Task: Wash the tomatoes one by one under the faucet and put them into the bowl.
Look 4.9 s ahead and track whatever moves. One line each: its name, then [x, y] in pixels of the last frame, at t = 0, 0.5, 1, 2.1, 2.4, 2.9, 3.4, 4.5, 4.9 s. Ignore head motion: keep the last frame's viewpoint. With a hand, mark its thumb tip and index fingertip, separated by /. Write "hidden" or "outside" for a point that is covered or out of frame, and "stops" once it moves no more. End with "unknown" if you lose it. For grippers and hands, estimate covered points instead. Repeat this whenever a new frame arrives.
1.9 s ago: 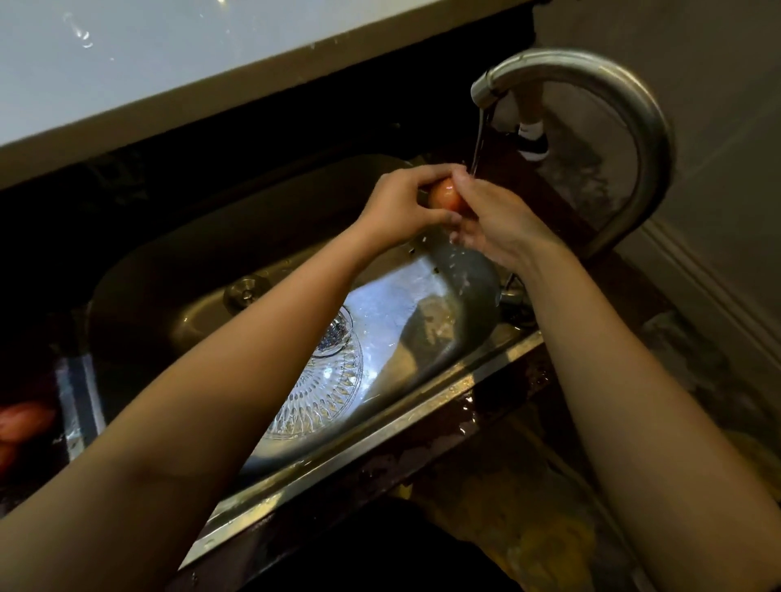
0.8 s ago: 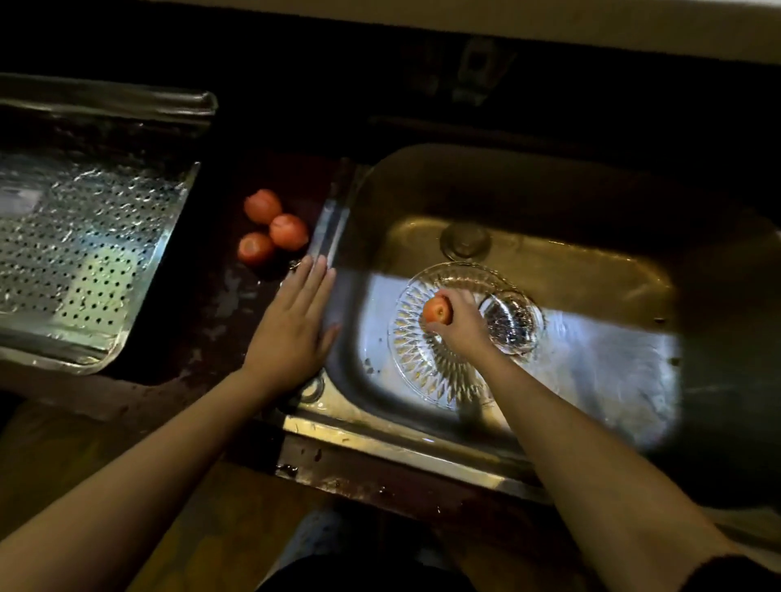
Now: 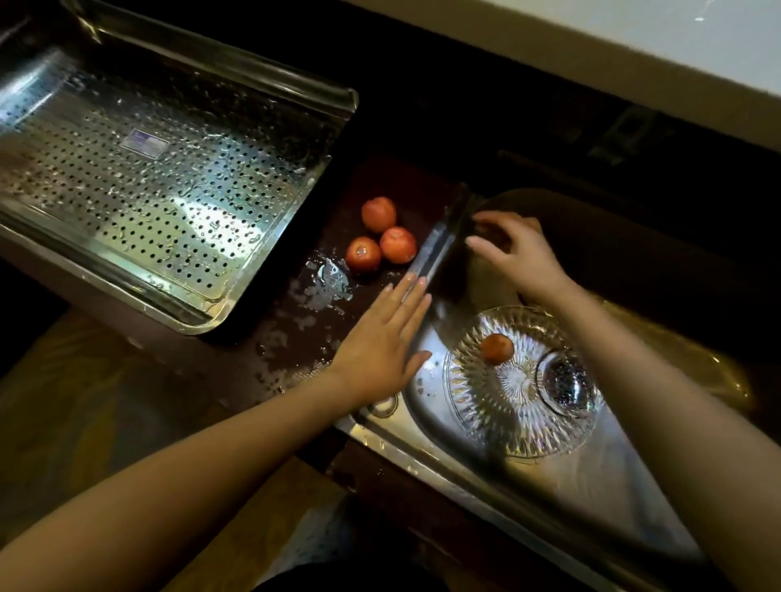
small red tomato: [398, 245] [398, 242] [595, 269] outside outside outside outside outside outside
left hand: [433, 345]/[426, 286] [432, 347]/[425, 284] [518, 319]/[510, 288] outside outside outside outside outside outside
right hand: [468, 243]/[473, 220] [399, 253]/[399, 220] [583, 293]/[603, 250] outside outside outside outside outside outside

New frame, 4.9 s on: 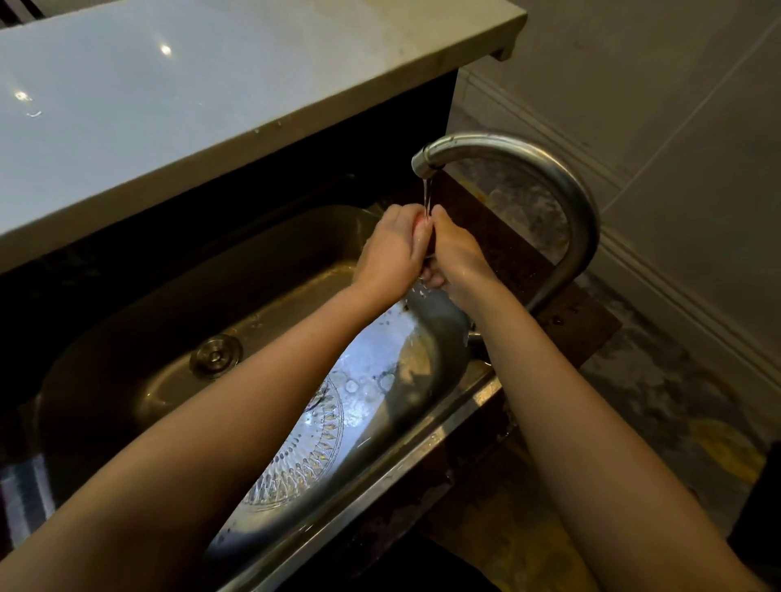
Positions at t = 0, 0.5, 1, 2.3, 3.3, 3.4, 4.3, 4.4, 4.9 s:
small red tomato: [422, 227] [412, 222] [428, 231] [394, 323] [253, 436] stops
small red tomato: outside outside outside outside outside outside outside outside [39, 414]
left hand: [429, 216]/[428, 215] [394, 202]/[423, 224] [417, 218]/[440, 217] [385, 313]/[388, 319] [101, 579]/[82, 538] [103, 576]/[75, 539] outside/[61, 568] outside/[61, 567] [57, 494]/[60, 466]
right hand: [437, 207]/[410, 236] [408, 219]/[402, 206] [441, 202]/[417, 209] [371, 335]/[388, 306] [253, 452]/[254, 423] [251, 453]/[253, 423] outside outside [63, 435]/[12, 391]

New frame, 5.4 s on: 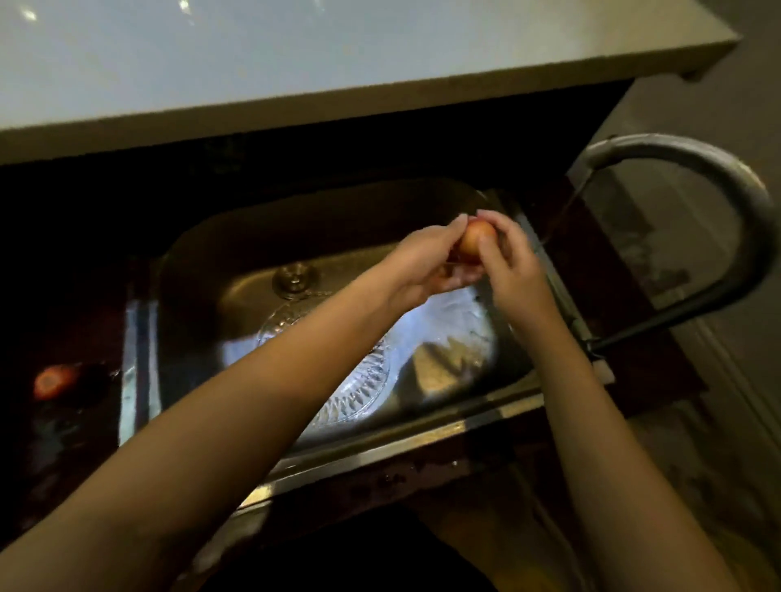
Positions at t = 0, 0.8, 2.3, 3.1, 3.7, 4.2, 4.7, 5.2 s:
small red tomato: [476, 239] hidden [547, 222] [539, 219] [499, 260] [449, 303] [333, 340] [317, 323]
left hand: [466, 220]/[481, 240] [554, 195]/[572, 221] [548, 190]/[572, 210] [555, 239]/[555, 187] [501, 275]/[506, 248] [440, 320]/[436, 283] [189, 423]/[164, 385] [180, 428]/[148, 387]
right hand: [474, 240]/[471, 217] [569, 193]/[547, 204] [566, 196]/[546, 195] [567, 192]/[530, 203] [486, 260]/[490, 253] [433, 302]/[438, 300] [329, 353]/[327, 330] [305, 330]/[307, 313]

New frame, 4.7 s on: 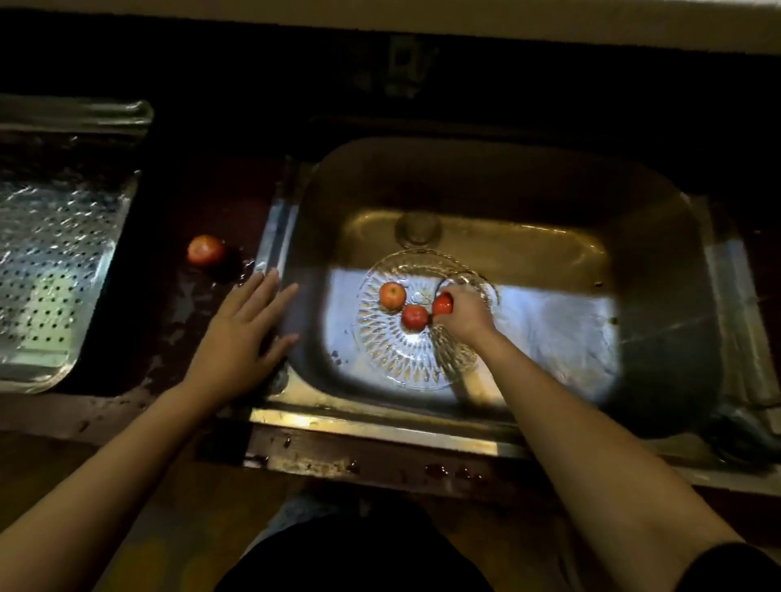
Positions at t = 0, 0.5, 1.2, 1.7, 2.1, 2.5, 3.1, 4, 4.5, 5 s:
small red tomato: [443, 305] [436, 283] [454, 294] [467, 303] stops
small red tomato: [206, 251] [206, 251] [206, 247] [358, 201] [655, 280] outside outside hidden hidden outside
left hand: [301, 332]/[288, 288] [291, 333]/[276, 284] [293, 335]/[278, 284] [297, 314]/[272, 257] [572, 261]/[579, 254] outside outside outside outside outside
right hand: [436, 317]/[441, 293] [420, 284]/[426, 268] [210, 259]/[193, 230] [352, 223]/[356, 179] [622, 290]/[664, 252] outside outside outside outside outside

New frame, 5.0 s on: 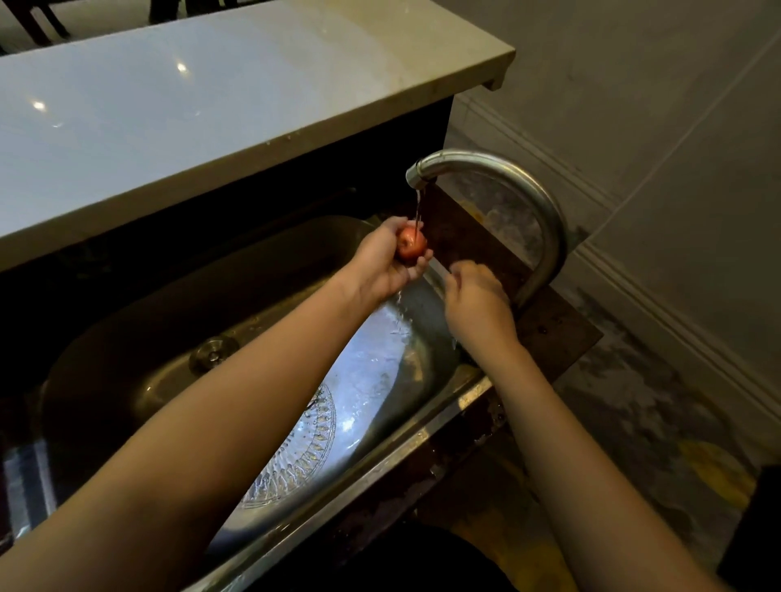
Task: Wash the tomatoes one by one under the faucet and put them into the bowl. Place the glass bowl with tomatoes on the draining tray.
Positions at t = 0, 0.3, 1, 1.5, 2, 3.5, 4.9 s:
small red tomato: [289, 387] [289, 387] [289, 387] [289, 387] [289, 387] [268, 407] [223, 395]
small red tomato: [410, 243] [420, 241] [420, 247] [375, 295] [247, 380] hidden hidden
shallow cut-glass bowl: [267, 432] [267, 432] [267, 432] [267, 432] [267, 432] [267, 425] [223, 429]
metal faucet handle: hidden [467, 332] [467, 340] [467, 342] [452, 343] hidden hidden
left hand: [410, 222]/[421, 226] [419, 211]/[433, 237] [450, 241]/[439, 233] [391, 277]/[390, 287] [267, 386]/[254, 375] [271, 406]/[255, 398] [209, 394]/[216, 377]
right hand: [452, 271]/[452, 265] [460, 320]/[455, 317] [460, 326]/[452, 326] [458, 339]/[447, 328] [384, 370]/[379, 345] [308, 378]/[326, 391] [244, 342]/[252, 369]

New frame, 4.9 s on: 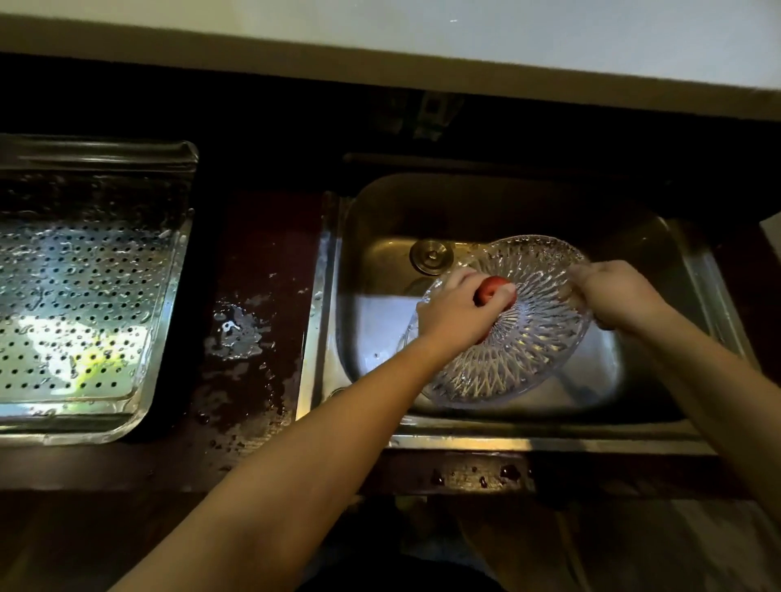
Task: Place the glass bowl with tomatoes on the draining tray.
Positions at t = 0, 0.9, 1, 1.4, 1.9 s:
small red tomato: [494, 293] outside outside outside outside
shallow cut-glass bowl: [498, 320] outside outside outside outside
left hand: [513, 286]/[495, 276] outside outside outside outside
right hand: [569, 263]/[556, 289] [90, 236]/[75, 269] [61, 238]/[46, 271] [39, 235]/[33, 270] [60, 238]/[72, 236]

